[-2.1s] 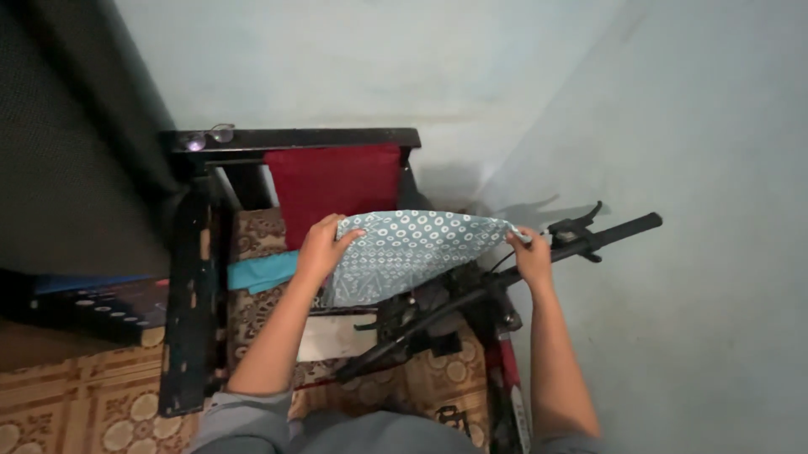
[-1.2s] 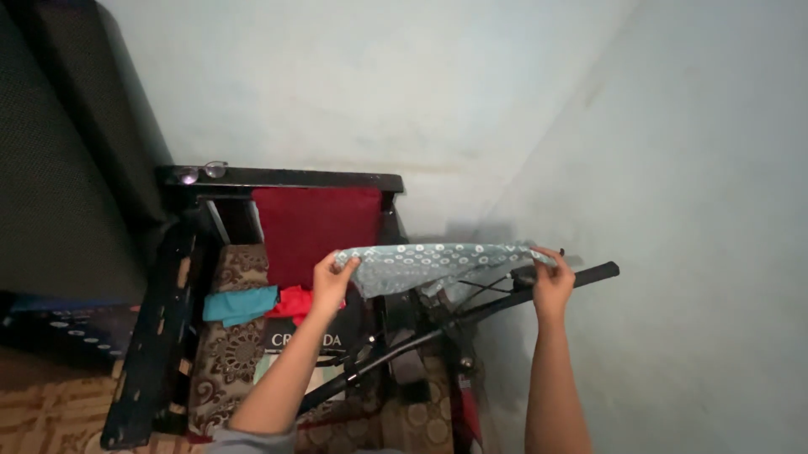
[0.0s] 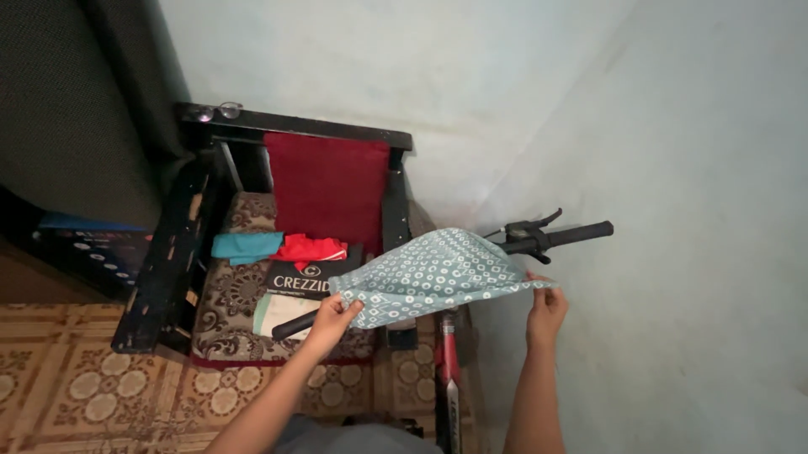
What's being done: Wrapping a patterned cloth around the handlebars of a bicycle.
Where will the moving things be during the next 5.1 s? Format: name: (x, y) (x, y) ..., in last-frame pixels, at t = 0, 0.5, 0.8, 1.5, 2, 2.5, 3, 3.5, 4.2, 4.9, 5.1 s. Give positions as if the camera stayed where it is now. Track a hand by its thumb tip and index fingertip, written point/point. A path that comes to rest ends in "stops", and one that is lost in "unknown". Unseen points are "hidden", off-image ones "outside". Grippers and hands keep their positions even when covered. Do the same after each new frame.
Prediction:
teal and white patterned cloth: (436, 274) (440, 285) (445, 295) (454, 305) (468, 315) (468, 305) (459, 294) (448, 287) (429, 276) (422, 279) (422, 279)
left hand: (362, 302)/(363, 305) (377, 316)/(380, 317) (394, 331)/(396, 336) (411, 349)/(404, 356) (428, 367)/(425, 368) (419, 344)/(418, 344) (390, 323)/(390, 325) (363, 296)/(363, 290) (344, 261)/(340, 263) (352, 254)/(344, 257) (352, 254)/(342, 257)
right hand: (538, 281)/(532, 278) (557, 301)/(551, 296) (574, 320)/(567, 314) (596, 351)/(593, 345) (620, 371)/(613, 371) (617, 350)/(612, 353) (584, 290)/(583, 296) (556, 262)/(558, 263) (520, 226)/(523, 224) (499, 222)/(507, 226) (498, 223)/(507, 229)

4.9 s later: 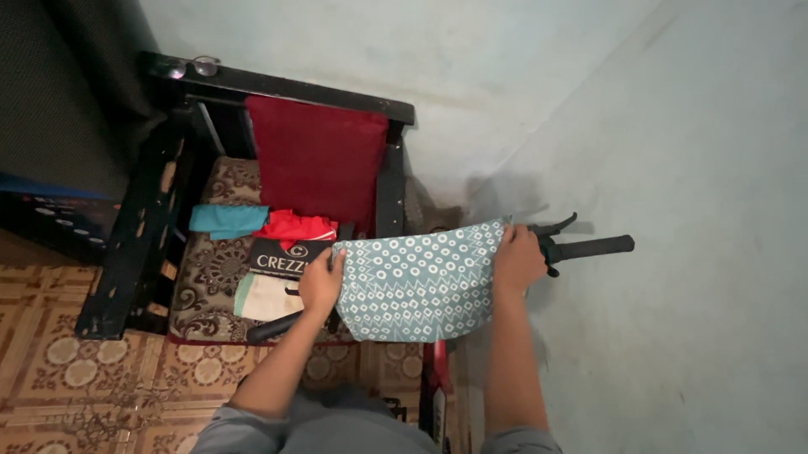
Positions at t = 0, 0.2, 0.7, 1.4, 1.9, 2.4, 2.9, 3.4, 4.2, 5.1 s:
teal and white patterned cloth: (419, 282) (419, 282) (421, 288) (421, 286) (433, 306) (419, 310) (406, 310) (421, 304) (414, 294) (413, 294)
left hand: (344, 250)/(335, 251) (344, 249)/(333, 250) (350, 262)/(341, 265) (350, 265)/(337, 272) (353, 278)/(342, 280) (346, 283)/(336, 282) (344, 286)/(336, 282) (336, 281)/(334, 271) (345, 286)/(352, 258) (399, 295)/(387, 269)
right hand: (509, 225)/(517, 230) (507, 226)/(516, 233) (501, 234)/(513, 240) (501, 235)/(511, 240) (525, 281)/(530, 286) (516, 275)/(523, 270) (486, 268)/(475, 279) (527, 276)/(518, 286) (488, 230)/(487, 221) (394, 279)/(404, 269)

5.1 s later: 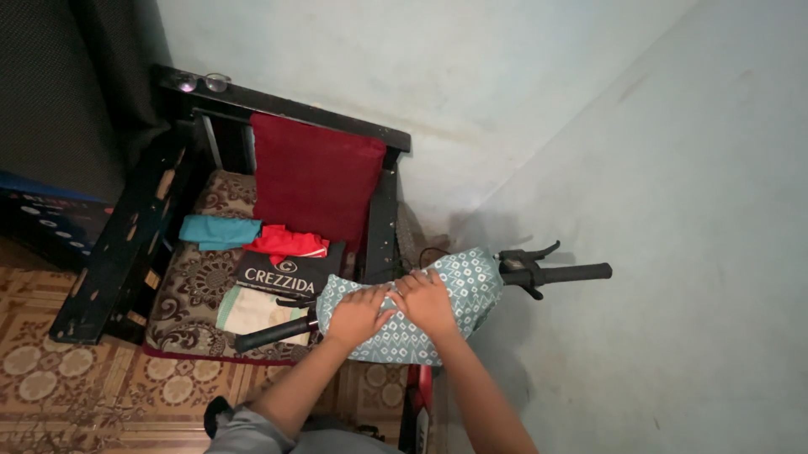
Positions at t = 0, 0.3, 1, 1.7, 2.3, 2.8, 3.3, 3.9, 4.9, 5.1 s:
left hand: (393, 311)/(383, 285) (388, 312)/(381, 286) (345, 323)/(335, 293) (330, 362)/(326, 358) (343, 366)/(328, 351) (324, 361)/(317, 345) (332, 363)/(324, 360) (330, 360)/(319, 352) (374, 329)/(378, 303) (378, 318)/(374, 287)
right hand: (391, 294)/(400, 284) (410, 286)/(417, 283) (459, 283)/(458, 268) (485, 334)/(503, 328) (470, 336)/(466, 338) (489, 339)/(488, 332) (487, 336)/(491, 320) (491, 329)/(489, 333) (435, 306)/(438, 293) (402, 303)/(406, 287)

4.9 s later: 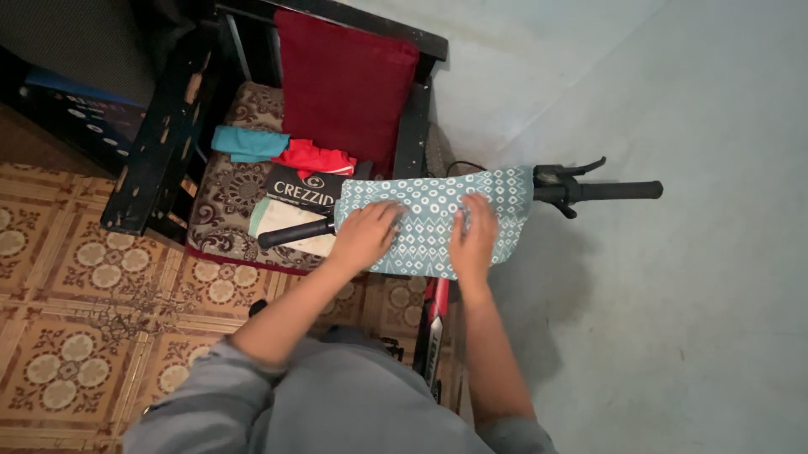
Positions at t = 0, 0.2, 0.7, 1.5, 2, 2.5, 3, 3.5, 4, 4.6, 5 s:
teal and white patterned cloth: (432, 223) (428, 224) (426, 232) (425, 234) (431, 236) (416, 235) (420, 239) (420, 239) (418, 233) (421, 233) (424, 231)
left hand: (395, 232)/(401, 207) (400, 223)/(398, 192) (390, 228)/(390, 204) (388, 225)/(388, 202) (389, 222)/(379, 201) (468, 215)/(465, 186) (430, 219)/(421, 202) (399, 228)/(396, 210) (356, 235)/(352, 205) (319, 249)/(330, 211) (381, 254)/(402, 218)
right hand: (459, 213)/(464, 199) (426, 207)/(430, 191) (411, 211)/(421, 196) (462, 197)/(474, 196) (496, 189)/(501, 193) (498, 192)/(501, 194) (498, 192)/(503, 194) (499, 192)/(502, 194) (500, 190)/(502, 191) (494, 218)/(501, 205) (486, 242)/(506, 241)

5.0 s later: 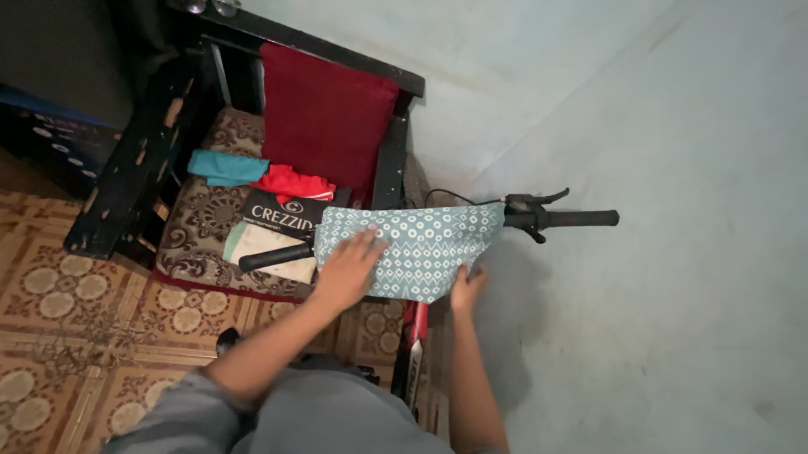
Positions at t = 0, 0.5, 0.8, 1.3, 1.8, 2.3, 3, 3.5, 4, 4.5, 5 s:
teal and white patterned cloth: (404, 251) (399, 251) (413, 254) (395, 252) (386, 255) (383, 239) (420, 211) (407, 184) (391, 162) (386, 159) (397, 214)
left hand: (362, 273)/(382, 237) (432, 248)/(440, 222) (458, 236)/(445, 210) (482, 199)/(495, 184) (457, 243)/(458, 234) (440, 241)/(434, 208) (334, 212)/(355, 195) (337, 138)/(336, 127) (312, 132)/(322, 118) (305, 170)/(315, 161) (303, 253)/(315, 239)
right hand: (464, 262)/(483, 262) (456, 266)/(456, 262) (487, 270)/(495, 265) (464, 240)/(472, 238) (461, 252)/(489, 258) (462, 243)/(465, 260) (485, 205)/(488, 197) (499, 169)/(502, 171) (471, 143)/(475, 145) (470, 178)/(473, 174) (462, 231)/(465, 228)

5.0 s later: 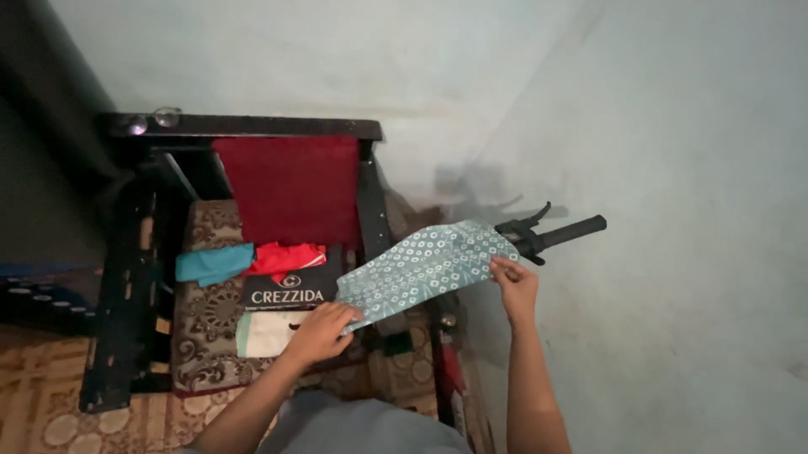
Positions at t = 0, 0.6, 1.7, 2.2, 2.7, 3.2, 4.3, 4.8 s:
teal and white patterned cloth: (427, 267) (434, 287) (434, 292) (429, 295) (434, 295) stops
left hand: (350, 335)/(358, 318) (355, 368)/(359, 360) (347, 355)/(351, 347) (344, 358)/(354, 346) (351, 354)/(355, 344) (352, 353)/(361, 341) (344, 288)/(349, 286) (342, 278)/(341, 273)
right hand: (492, 264)/(493, 258) (504, 296)/(506, 289) (357, 365)/(364, 359) (353, 370)/(363, 369) (346, 374)/(359, 372) (356, 365)/(370, 366) (369, 368)/(379, 370) (363, 371)/(373, 374)

